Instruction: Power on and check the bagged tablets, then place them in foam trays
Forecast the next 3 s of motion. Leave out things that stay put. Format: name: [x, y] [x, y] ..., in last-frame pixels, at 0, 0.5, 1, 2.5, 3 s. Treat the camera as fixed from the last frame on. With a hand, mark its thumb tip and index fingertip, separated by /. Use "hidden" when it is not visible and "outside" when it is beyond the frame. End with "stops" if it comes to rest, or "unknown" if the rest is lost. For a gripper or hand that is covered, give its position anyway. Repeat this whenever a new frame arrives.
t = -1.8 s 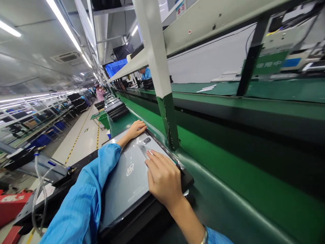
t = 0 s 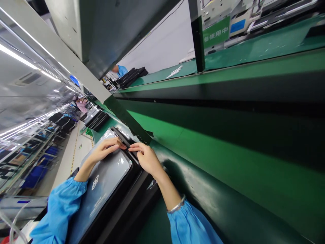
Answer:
left hand: [119, 146]/[125, 150] [123, 146]/[128, 148] [127, 145]/[131, 149] [130, 145]/[130, 151] [127, 143]/[129, 151]
right hand: [139, 154]/[129, 148] [140, 154]/[130, 147] [140, 152]/[132, 150] [142, 151]/[134, 152] [147, 147]/[145, 143]

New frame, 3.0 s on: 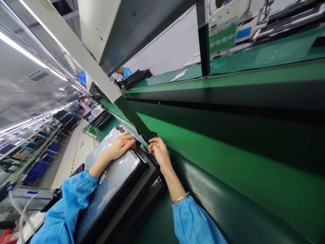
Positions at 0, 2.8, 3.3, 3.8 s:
gray tablet in clear plastic bag: [108, 176] hidden hidden [99, 168]
right hand: [151, 146]/[150, 142] [188, 199]/[184, 198] outside outside

